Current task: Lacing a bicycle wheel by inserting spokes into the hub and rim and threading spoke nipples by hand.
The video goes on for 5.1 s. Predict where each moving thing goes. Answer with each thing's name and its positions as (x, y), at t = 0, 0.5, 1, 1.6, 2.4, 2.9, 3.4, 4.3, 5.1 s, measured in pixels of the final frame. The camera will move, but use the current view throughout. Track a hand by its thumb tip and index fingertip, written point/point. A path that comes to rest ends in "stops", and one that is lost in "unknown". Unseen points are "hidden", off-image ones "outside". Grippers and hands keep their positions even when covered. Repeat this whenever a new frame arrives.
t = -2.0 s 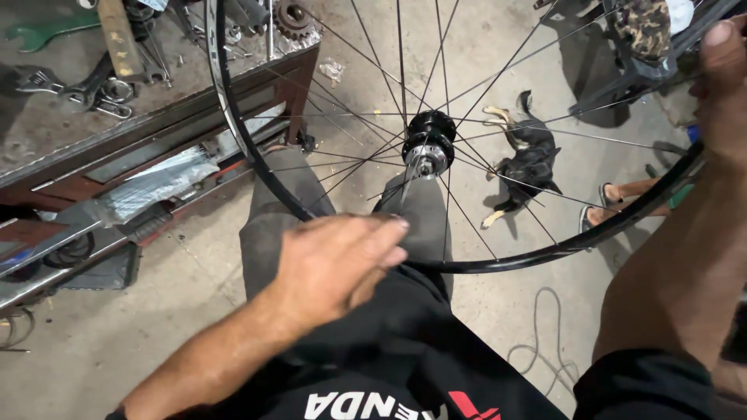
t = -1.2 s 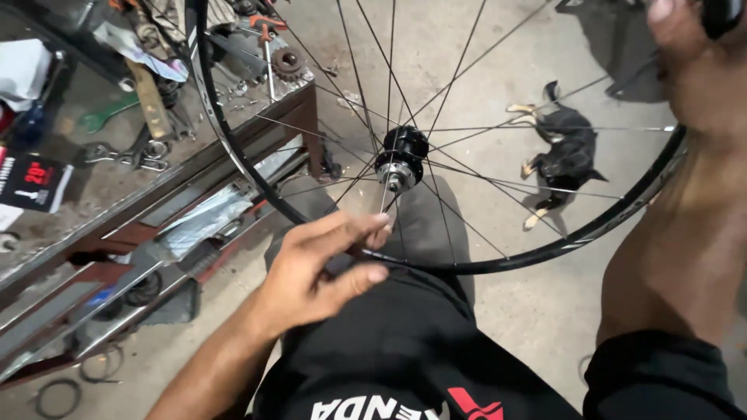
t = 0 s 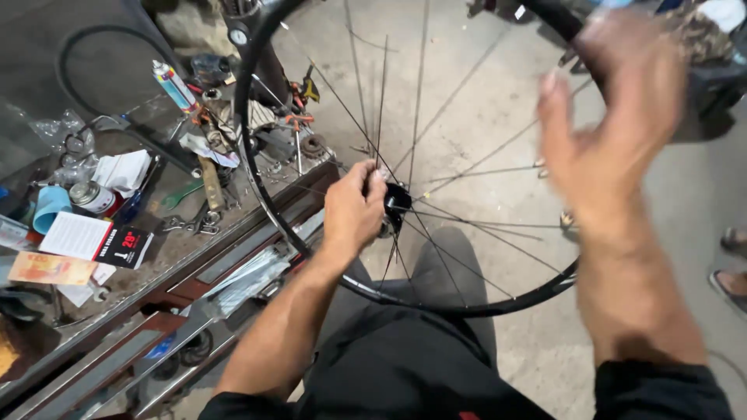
black bicycle wheel: (403, 181) (403, 187) (398, 189) (384, 193) (396, 196) (414, 193) (420, 186) (418, 185) (417, 172)
thin black spoke: (383, 103) (369, 99) (348, 126) (340, 111) (345, 137) (364, 120) (364, 108) hidden hidden
left hand: (380, 176)/(378, 165) (375, 185)/(372, 170) (379, 184)/(376, 170) (364, 178)/(356, 157) (302, 120)/(285, 87) (408, 168)/(416, 176) (406, 156)/(416, 165) (415, 161)/(422, 182) (411, 148)/(414, 167)
right hand: (560, 73)/(583, 35) (355, 92)/(359, 80) (357, 84)/(355, 71) outside outside outside (585, 53)/(587, 24) outside outside

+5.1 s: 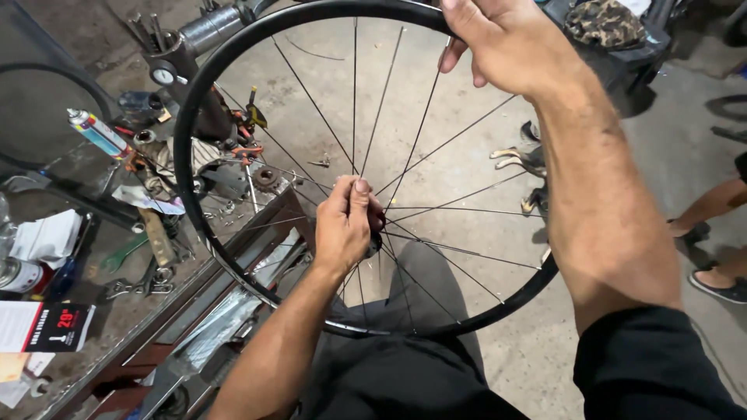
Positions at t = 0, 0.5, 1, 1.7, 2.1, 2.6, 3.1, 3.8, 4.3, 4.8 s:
black bicycle wheel: (373, 208) (357, 214) (366, 203) (367, 192) (363, 192) (359, 196) (366, 204) (386, 247) (380, 276) (367, 274)
thin black spoke: hidden hidden hidden hidden hidden hidden hidden (375, 140) (355, 164) (341, 162)
small silver spoke nipple: hidden hidden hidden hidden hidden hidden (197, 196) (384, 239) (372, 278) (361, 273)
left hand: (363, 181)/(371, 199) (361, 186)/(366, 185) (389, 175)/(396, 176) (336, 160)/(345, 166) (322, 220)/(331, 224) (326, 179)/(335, 186) (355, 165)/(361, 173) (371, 228)/(381, 241) (370, 257)/(373, 256) (354, 252)/(359, 255)
right hand: outside/(442, 23) (432, 2)/(437, 31) (323, 72)/(300, 49) (214, 206)/(215, 202) (195, 217)/(196, 214) (220, 240)/(208, 245) (191, 210)/(179, 206) (387, 243)/(385, 234) (376, 281)/(374, 280) (366, 270)/(365, 280)

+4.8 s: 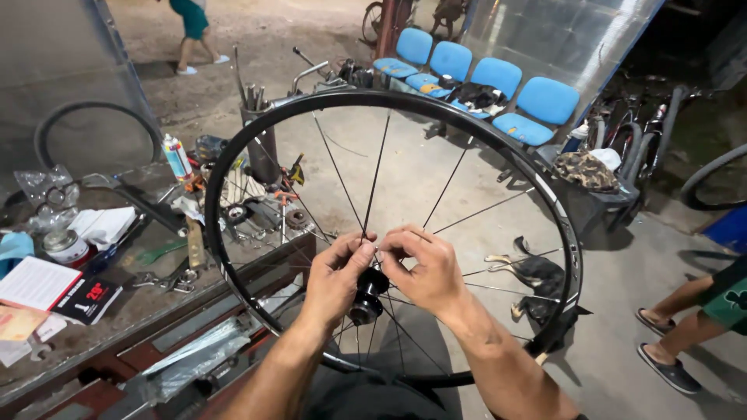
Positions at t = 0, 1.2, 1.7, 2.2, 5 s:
black bicycle wheel: (376, 266) (365, 267) (357, 263) (347, 252) (369, 230)
thin black spoke: (376, 177) (367, 176) (395, 210) (367, 190) (423, 176)
small silver spoke nipple: (377, 249) (373, 249) (396, 171) (418, 97) hidden
left hand: (370, 244)/(372, 251) (358, 248)/(367, 250) (371, 253)/(373, 253) (355, 233)/(365, 238) (390, 221)/(398, 220)

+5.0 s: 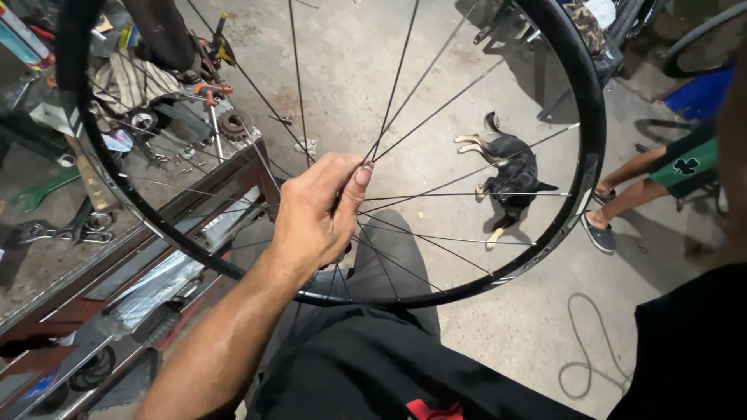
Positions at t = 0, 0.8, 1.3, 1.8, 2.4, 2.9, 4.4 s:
black bicycle wheel: (333, 187) (327, 192) (320, 189) (322, 189) (310, 192) (307, 196) (302, 202)
thin black spoke: (414, 96) (408, 111) (396, 105) (394, 107) (384, 51) (385, 51) (394, 24)
left hand: (364, 172)/(375, 167) (356, 192)/(367, 183) (350, 192)/(362, 183) (348, 188)/(356, 177) (371, 90)/(384, 41) (368, 96)/(382, 45) (396, 32)/outside

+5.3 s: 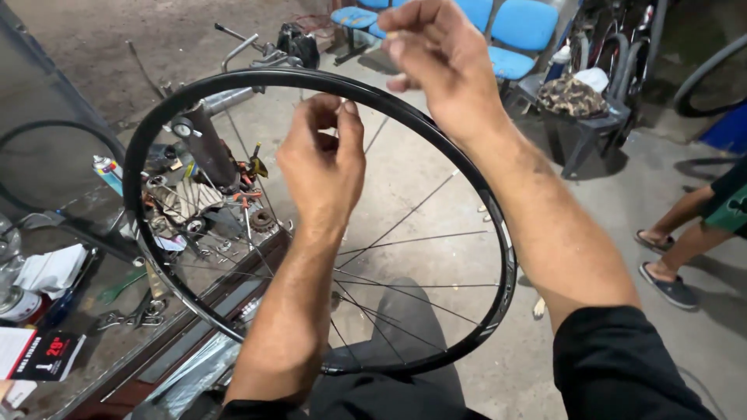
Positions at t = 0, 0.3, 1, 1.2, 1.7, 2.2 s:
black bicycle wheel: (315, 251) (319, 253) (303, 262) (301, 267) (289, 273) (278, 273)
small silver spoke nipple: (343, 102) (340, 102) (333, 104) (330, 105) (323, 107) (317, 110)
left hand: (347, 106)/(343, 106) (329, 106)/(343, 108) (335, 109)/(332, 108) (327, 108)/(336, 108) (327, 116)/(320, 112) (317, 122)/(321, 129)
right hand: (392, 48)/(395, 26) (418, 15)/(421, 0) (398, 28)/(409, 2) (397, 29)/(406, 0) (386, 34)/(399, 1) (381, 38)/(393, 8)

